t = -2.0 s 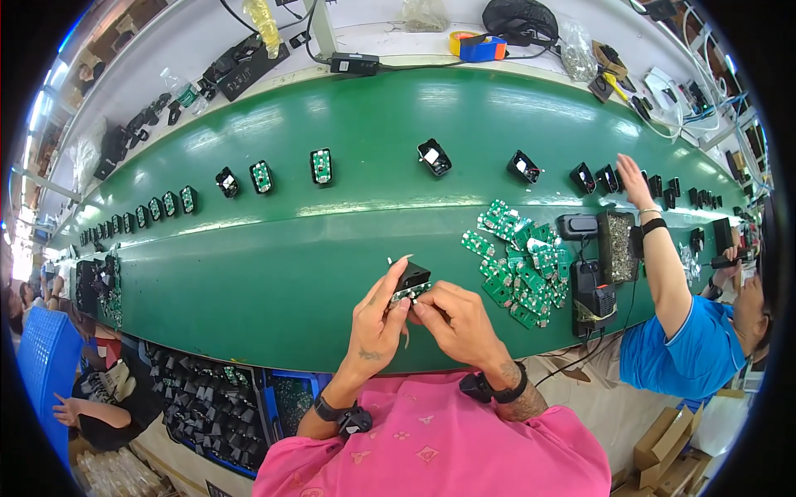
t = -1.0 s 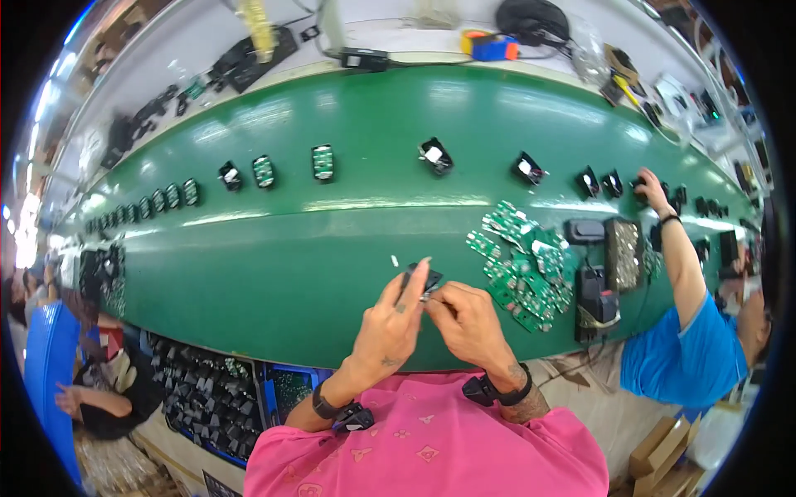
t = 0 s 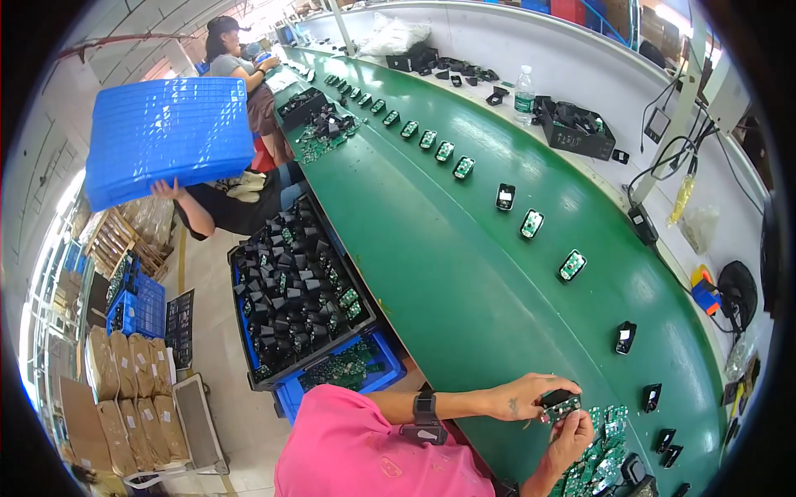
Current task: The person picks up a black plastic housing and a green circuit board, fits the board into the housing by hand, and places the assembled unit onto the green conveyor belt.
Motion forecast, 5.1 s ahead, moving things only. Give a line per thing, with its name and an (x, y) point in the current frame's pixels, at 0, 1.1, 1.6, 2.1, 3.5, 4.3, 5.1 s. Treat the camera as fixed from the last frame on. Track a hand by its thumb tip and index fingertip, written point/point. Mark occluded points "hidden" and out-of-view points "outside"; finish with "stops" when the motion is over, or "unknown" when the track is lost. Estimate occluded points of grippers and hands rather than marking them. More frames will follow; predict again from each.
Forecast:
black plastic housing: (558, 400) (546, 403) (540, 405) (543, 398) (577, 272) stops
green circuit board: (563, 408) (545, 403) (539, 405) (542, 397) (577, 271) stops
black plastic housing: (626, 337) (626, 337) (626, 337) (626, 337) (582, 409) (548, 411) (557, 423)
green circuit board: hidden hidden hidden hidden (580, 414) (566, 415) (555, 423)
left hand: (546, 411)/(581, 390) (546, 405)/(560, 386) (543, 404)/(556, 389) (545, 398)/(565, 381) (564, 415)/(603, 369) (541, 407)/(541, 404) (541, 422)/(553, 420)
right hand: (576, 410)/(566, 420) (550, 413)/(543, 434) (555, 412)/(570, 391) (558, 403)/(573, 389) (568, 419)/(575, 409) (570, 415)/(566, 415) (557, 429)/(570, 414)

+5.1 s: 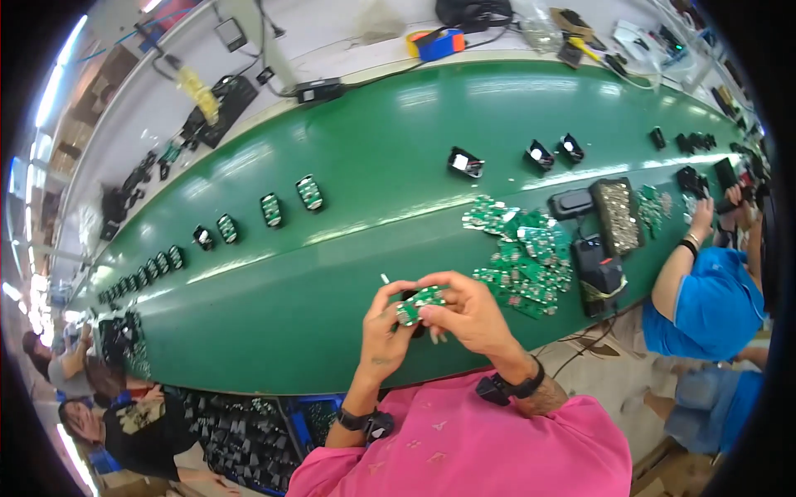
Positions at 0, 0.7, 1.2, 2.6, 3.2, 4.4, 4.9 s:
black plastic housing: (415, 307) (408, 294) (407, 297) (396, 295) (374, 321) (372, 312) (387, 300)
green circuit board: (420, 304) (411, 299) (405, 303) (406, 303) (380, 323) (377, 314) (392, 299)
left hand: (416, 315)/(420, 302) (419, 318)/(400, 271) (408, 307)/(400, 270) (405, 315)/(409, 280) (418, 308)/(406, 263) (421, 293)/(417, 263) (409, 300)/(401, 275)
right hand: (423, 310)/(418, 285) (419, 306)/(427, 275) (417, 302)/(410, 299) (422, 311)/(427, 310) (438, 285)/(446, 292) (443, 274)/(459, 286) (422, 291)/(415, 264)

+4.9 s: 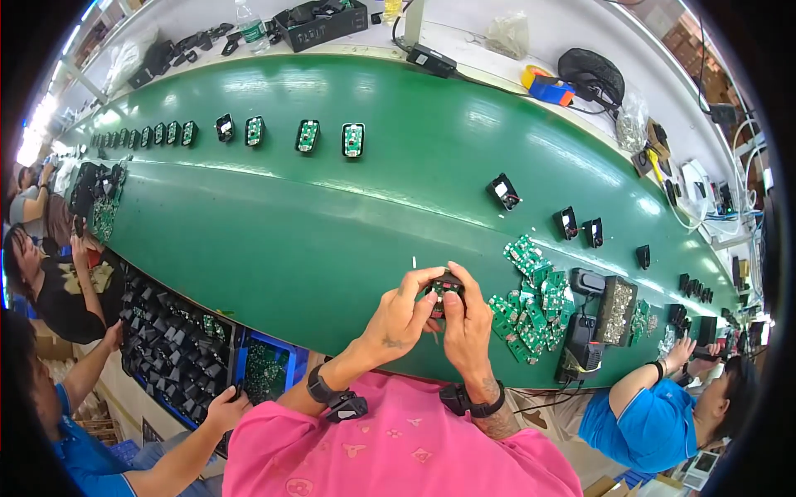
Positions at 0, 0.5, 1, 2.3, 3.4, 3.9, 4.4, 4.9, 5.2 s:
black plastic housing: (444, 292) (443, 291) (389, 153) (361, 156) stops
green circuit board: (443, 292) (442, 300) (390, 151) (361, 155) stops
black plastic housing: (504, 191) (504, 191) (504, 191) (426, 286) (413, 311) (409, 319) (422, 331) (440, 316) (435, 309)
green circuit board: hidden hidden hidden hidden hidden (493, 294) (434, 322) (450, 316) (443, 305)
left hand: (431, 295)/(434, 268) (425, 296)/(437, 266) (379, 152)/(379, 136) (439, 304)/(451, 277) (422, 289)/(434, 301) (424, 314)/(426, 316) (428, 330)/(430, 318) (449, 340)/(449, 285) (433, 318)/(442, 279)
right hand: (449, 293)/(452, 265) (444, 295)/(453, 263) (426, 320)/(430, 299) (487, 262)/(489, 261) (541, 267)/(552, 253) (505, 296)/(508, 278) (445, 320)/(448, 306) (458, 318)/(467, 297) (458, 310)/(466, 291)

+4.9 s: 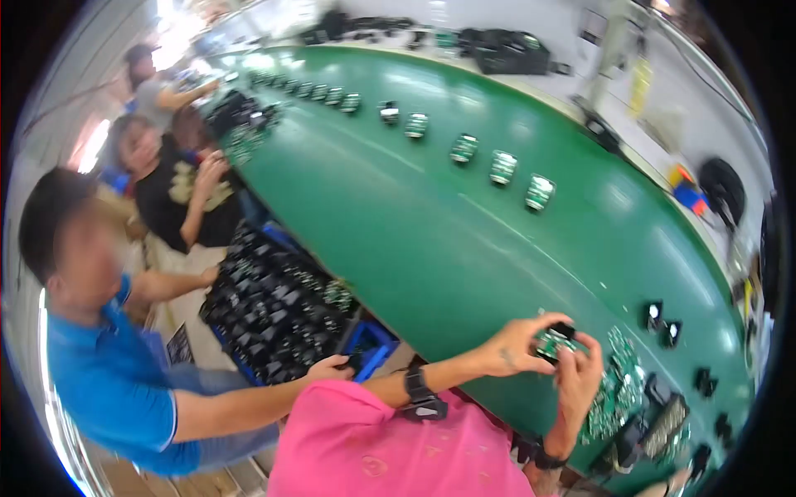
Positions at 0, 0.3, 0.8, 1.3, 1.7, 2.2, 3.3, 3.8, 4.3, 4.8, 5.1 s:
black plastic housing: (556, 340) (548, 337) (550, 354) (550, 337) (558, 349) (559, 354) (553, 358) (560, 351) (562, 356) (552, 355) (566, 273)
green circuit board: (556, 347) (552, 337) (551, 353) (545, 350) (547, 360) (549, 366) (563, 362) (559, 358) (568, 352) (569, 299) (567, 272)
left hand: (550, 365)/(566, 320) (544, 343)/(560, 314) (546, 356)/(568, 330) (534, 353)/(556, 315) (532, 362)/(561, 327) (536, 368)/(568, 336) (545, 368)/(576, 344) (553, 354)/(579, 339) (558, 356)/(575, 341) (549, 352)/(558, 336) (561, 262)/(568, 251)
right hand: (561, 350)/(572, 336) (561, 344)/(572, 332) (558, 351)/(556, 346) (551, 361)/(552, 363) (549, 373)/(551, 375) (550, 377)/(551, 378) (578, 356)/(573, 367) (568, 362)/(562, 383) (572, 358)/(568, 365) (557, 355)/(565, 332) (556, 359)/(573, 343)

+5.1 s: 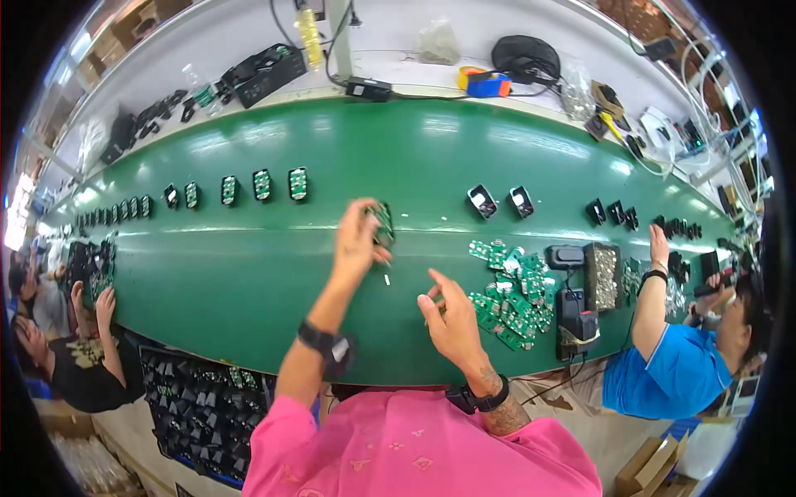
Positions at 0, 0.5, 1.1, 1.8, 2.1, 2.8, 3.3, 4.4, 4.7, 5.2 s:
black plastic housing: (379, 225) (328, 182) stops
green circuit board: (382, 224) (328, 181) stops
black plastic housing: (481, 201) (481, 201) (448, 249) (444, 316) (439, 315) (442, 299) (433, 292) (439, 296) (434, 297) (419, 300)
green circuit board: hidden hidden (500, 253) (452, 284) (452, 285) (451, 293) (450, 302) (441, 300) (433, 303) (401, 304)
left hand: (372, 219)/(374, 206) (402, 189)/(374, 158) (451, 238)/(445, 244) (444, 298)/(444, 319) (439, 296)/(441, 316) (446, 313)/(446, 287) (441, 318)/(440, 284) (438, 307)/(440, 276) (435, 311)/(434, 277) (412, 311)/(410, 280)
right hand: (424, 300)/(432, 275) (485, 310)/(492, 299) (502, 267)/(504, 262) (466, 295)/(468, 285) (466, 298)/(468, 288) (466, 304)/(466, 294) (464, 312)/(460, 302) (460, 306)/(461, 296) (445, 305)/(441, 301) (415, 302)/(407, 303)

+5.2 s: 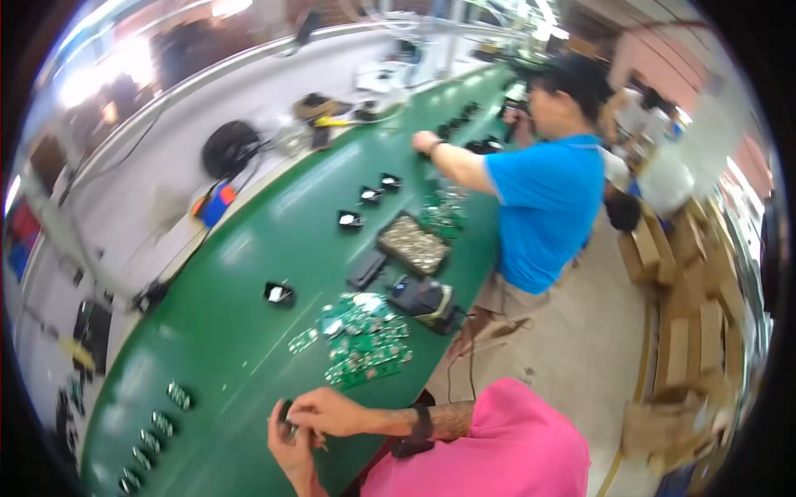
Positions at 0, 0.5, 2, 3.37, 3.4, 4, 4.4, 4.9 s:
black plastic housing: (287, 419) (299, 392) (266, 431) (281, 414) (277, 416) (297, 406) (279, 403) (285, 405)
green circuit board: (291, 426) hidden (275, 436) (293, 408) (286, 417) (302, 401) (289, 403) (289, 406)
left hand: (305, 422)/(284, 403) (304, 402)/(286, 382) (283, 445)/(248, 424) (295, 427)/(267, 402) (293, 429)/(264, 403) (301, 430)/(268, 404) (287, 422)/(254, 400) (286, 422)/(258, 400)
right hand: (293, 419)/(292, 422) (307, 396)/(309, 398) (287, 430)/(288, 428) (299, 399)/(308, 398) (295, 391)/(305, 390) (299, 378)/(313, 381) (294, 389)/(319, 393) (295, 397)/(318, 394)

